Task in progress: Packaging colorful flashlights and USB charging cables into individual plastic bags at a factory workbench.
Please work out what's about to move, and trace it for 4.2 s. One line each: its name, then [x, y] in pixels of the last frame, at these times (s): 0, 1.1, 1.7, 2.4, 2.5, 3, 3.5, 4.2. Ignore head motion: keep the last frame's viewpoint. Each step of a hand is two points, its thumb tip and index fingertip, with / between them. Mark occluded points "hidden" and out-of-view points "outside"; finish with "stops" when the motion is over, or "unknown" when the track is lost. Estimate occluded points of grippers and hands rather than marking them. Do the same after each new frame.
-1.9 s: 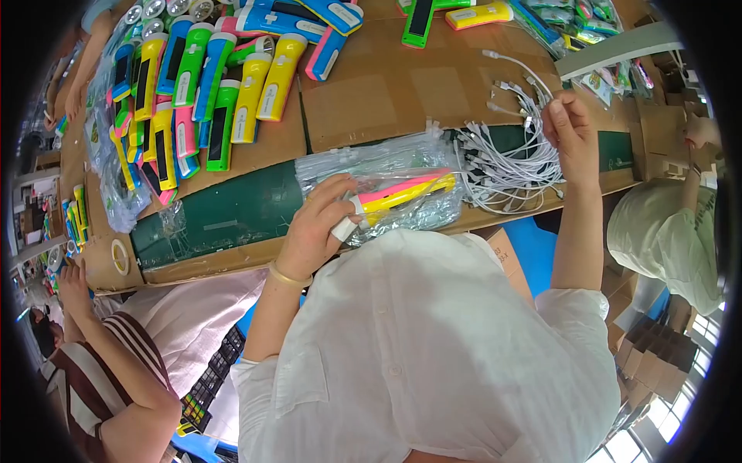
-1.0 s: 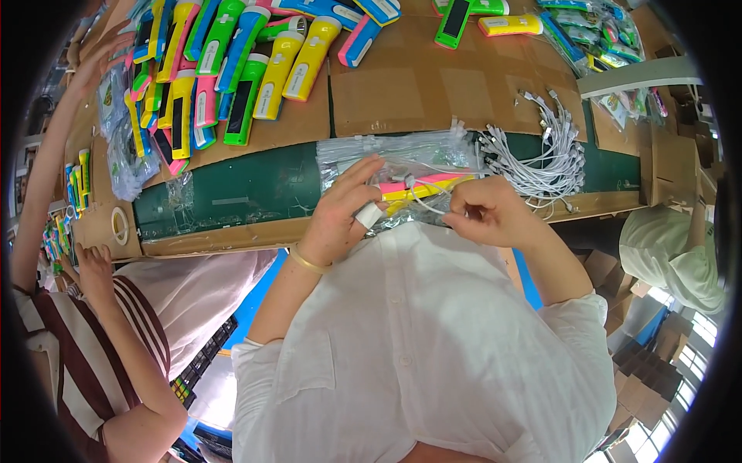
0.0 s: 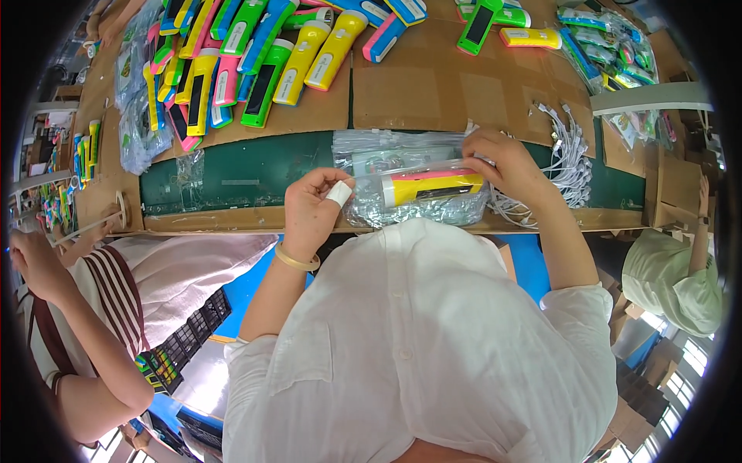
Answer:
green and pink flashlight: [479, 25] [479, 25] [479, 25] [476, 22] [465, 26] [430, 165] [449, 180] [445, 183]
clear plastic zip bag: [412, 150] [401, 173] [400, 180] [430, 180] [430, 180] [424, 198] [434, 182] [431, 183]
left hand: [346, 184]/[349, 181] [364, 166]/[365, 155] [356, 176]/[355, 160] [374, 205]/[390, 201] [376, 210]/[396, 207] [381, 199]/[385, 192] [379, 181]/[378, 173] [378, 187]/[378, 180]
right hand: [467, 161]/[469, 153] [405, 157]/[404, 150] [387, 169]/[376, 164] [467, 23]/[468, 35] [458, 32]/[451, 35] [445, 191]/[438, 163] [500, 157]/[497, 151] [610, 122]/[608, 120]

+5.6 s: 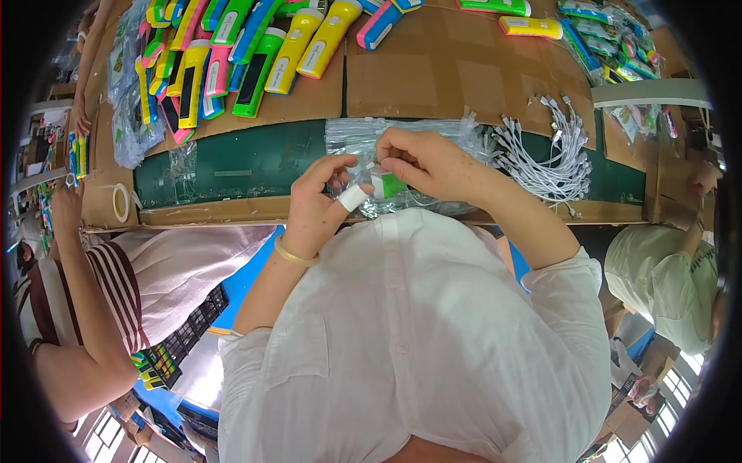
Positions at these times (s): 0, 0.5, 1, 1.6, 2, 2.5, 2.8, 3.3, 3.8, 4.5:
green and pink flashlight: [394, 184] [392, 186] [439, 161] hidden hidden hidden hidden hidden hidden hidden
pink and yellow flashlight: [531, 28] [531, 28] [531, 28] [531, 28] [531, 28] [531, 28] [531, 28] [531, 28] [530, 43] [411, 191]
clear plastic zip bag: [388, 181] [392, 186] [429, 159] hidden hidden hidden hidden hidden hidden hidden
clear plastic zip bag: hidden hidden hidden [420, 157] [401, 163] [395, 173] [413, 169] [431, 174] [427, 173] [411, 183]
left hand: [354, 180]/[356, 168] [358, 176]/[360, 170] [342, 156]/[351, 156] [375, 142]/[371, 133] [350, 157]/[349, 148] [339, 163]/[339, 154] [336, 179]/[353, 162] [368, 212]/[390, 204] [375, 196]/[385, 189] [381, 195]/[378, 187]
right hand: [384, 171]/[389, 162] [371, 177]/[372, 164] [491, 141]/[491, 137] [482, 77]/[479, 61] [400, 145]/[402, 138] [380, 156]/[362, 153] [420, 154]/[417, 143] [521, 22]/[541, 27] [523, 40]/[520, 36] [436, 196]/[420, 180]

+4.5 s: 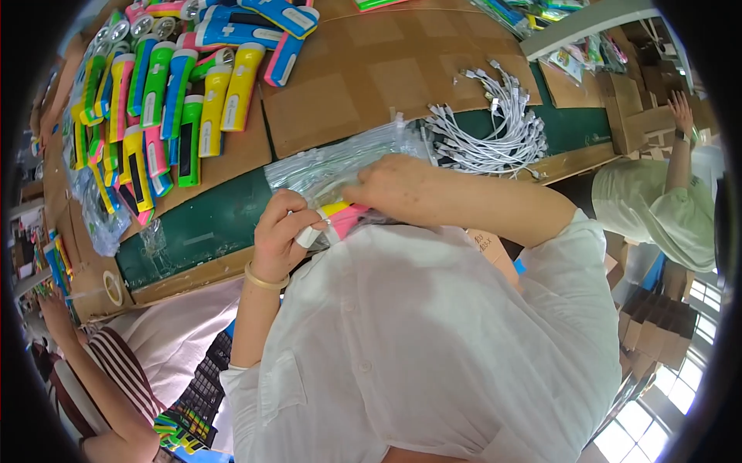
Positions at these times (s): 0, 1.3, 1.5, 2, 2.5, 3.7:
pink and yellow flashlight: [344, 216] [349, 202] [346, 203] [339, 206] [314, 228] [326, 216]
white USB cable: hidden [375, 161] [385, 165] [380, 171] hidden [346, 174]
clear plastic zip bag: [354, 203] [361, 190] [360, 191] [358, 191] [337, 213] [345, 200]
left hand: [326, 225]/[319, 219] [314, 216]/[306, 210] [312, 220]/[305, 215] [314, 225]/[309, 217] [298, 219]/[296, 210] [301, 226]/[296, 220]
right hand: [382, 207]/[361, 197] [409, 137]/[419, 143] [420, 157]/[433, 153] [412, 165]/[426, 162] [318, 213]/[315, 194] [378, 171]/[371, 157]

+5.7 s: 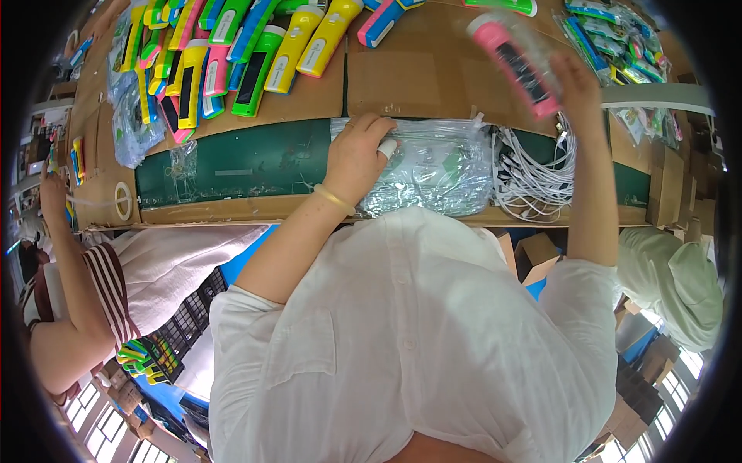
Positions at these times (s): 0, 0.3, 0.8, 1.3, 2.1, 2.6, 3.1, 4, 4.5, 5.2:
pink and green flashlight: [502, 3] [502, 3] [502, 3] [502, 3] [502, 3] [462, 153] [410, 147] [443, 177] [439, 179] [424, 175]
white USB cable: hidden hidden hidden hidden hidden hidden hidden [503, 194] [600, 125] [442, 181]
clear plastic zip bag: [429, 160] [429, 160] [418, 166] [401, 166] [434, 163] [435, 182] [425, 190] [439, 172] [435, 174] [419, 172]
left hand: [395, 144]/[393, 128] [392, 138]/[389, 127] [391, 151]/[395, 140] [344, 160]/[350, 144] [377, 201]/[403, 195] [386, 187]/[392, 181] [384, 184]/[385, 179] [381, 164]/[377, 157] [381, 173]/[379, 164] [363, 171]/[355, 159]
right hand: [553, 59]/[547, 56] [650, 40]/[643, 32] [413, 144]/[413, 137] [388, 153]/[368, 150] [526, 30]/[517, 3] [501, 165]/[477, 125] [413, 169]/[403, 130] [504, 214]/[510, 211] [629, 145]/[620, 136] [463, 167]/[470, 163]

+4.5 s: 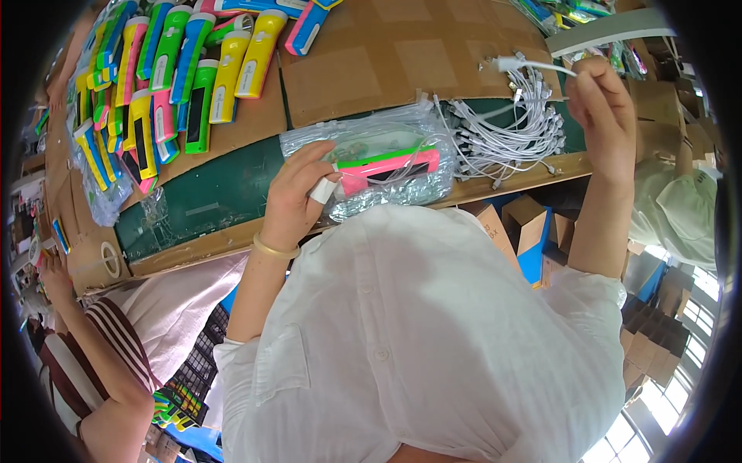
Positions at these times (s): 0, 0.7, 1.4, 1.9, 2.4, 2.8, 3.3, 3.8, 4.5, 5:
pink and green flashlight: [388, 169] [369, 170] [376, 167] hidden hidden hidden hidden hidden hidden hidden
yellow and pink flashlight: hidden hidden [275, 143] [275, 143] [275, 143] [275, 143] [275, 143] [298, 133] [358, 143] [365, 184]
white USB cable: [543, 67] [396, 170] [391, 168] hidden hidden hidden hidden hidden hidden hidden
clear plastic zip bag: [388, 164] [371, 167] [369, 165] hidden hidden hidden hidden hidden hidden hidden
clear plastic zip bag: hidden hidden hidden [393, 149] [376, 158] [367, 170] [376, 160] [391, 168] [388, 179] [370, 186]
left hand: [335, 178]/[330, 170] [317, 181]/[306, 172] [297, 176]/[296, 173] [340, 138]/[344, 124] [343, 152]/[343, 142] [313, 171]/[310, 160] [321, 185]/[326, 176] [346, 199]/[361, 193] [354, 190]/[358, 182] [352, 202]/[352, 196]
right hand: [580, 78]/[567, 72] [414, 151]/[420, 144] [424, 138]/[420, 130] outside [365, 140]/[362, 134] [351, 153]/[328, 156] [404, 132]/[398, 122] [335, 133]/[321, 102] [374, 162]/[352, 110] [387, 186]/[367, 170]

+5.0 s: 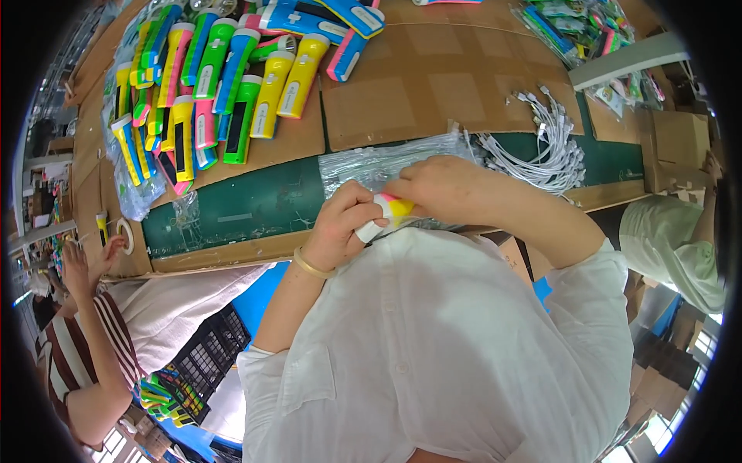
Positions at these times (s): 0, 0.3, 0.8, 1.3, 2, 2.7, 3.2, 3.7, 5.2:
yellow and pink flashlight: [397, 208] [411, 197] [411, 197] [412, 198] [385, 218] [427, 161] hidden hidden hidden
white USB cable: hidden hidden [508, 149] [427, 181] [377, 207] hidden hidden hidden hidden
clear plastic zip bag: [400, 211] [413, 194] [414, 194] [413, 192] [385, 214] [421, 153] hidden hidden hidden
clear plastic zip bag: hidden hidden hidden hidden hidden hidden [416, 176] [383, 183] [412, 192]
left hand: [382, 223]/[383, 218] [360, 205]/[354, 198] [367, 215]/[363, 208] [367, 215]/[364, 208] [350, 215]/[349, 207] [339, 179]/[338, 168] [366, 167]/[367, 158] [333, 183]/[330, 174] [371, 198]/[373, 191]
right hand: [415, 212]/[398, 195] [468, 170]/[474, 164] [526, 173]/[525, 170] [462, 180]/[473, 181] [386, 211]/[383, 198] [474, 129]/[470, 129] [492, 55]/[488, 42] [385, 160]/[381, 153] [393, 138]/[386, 97]

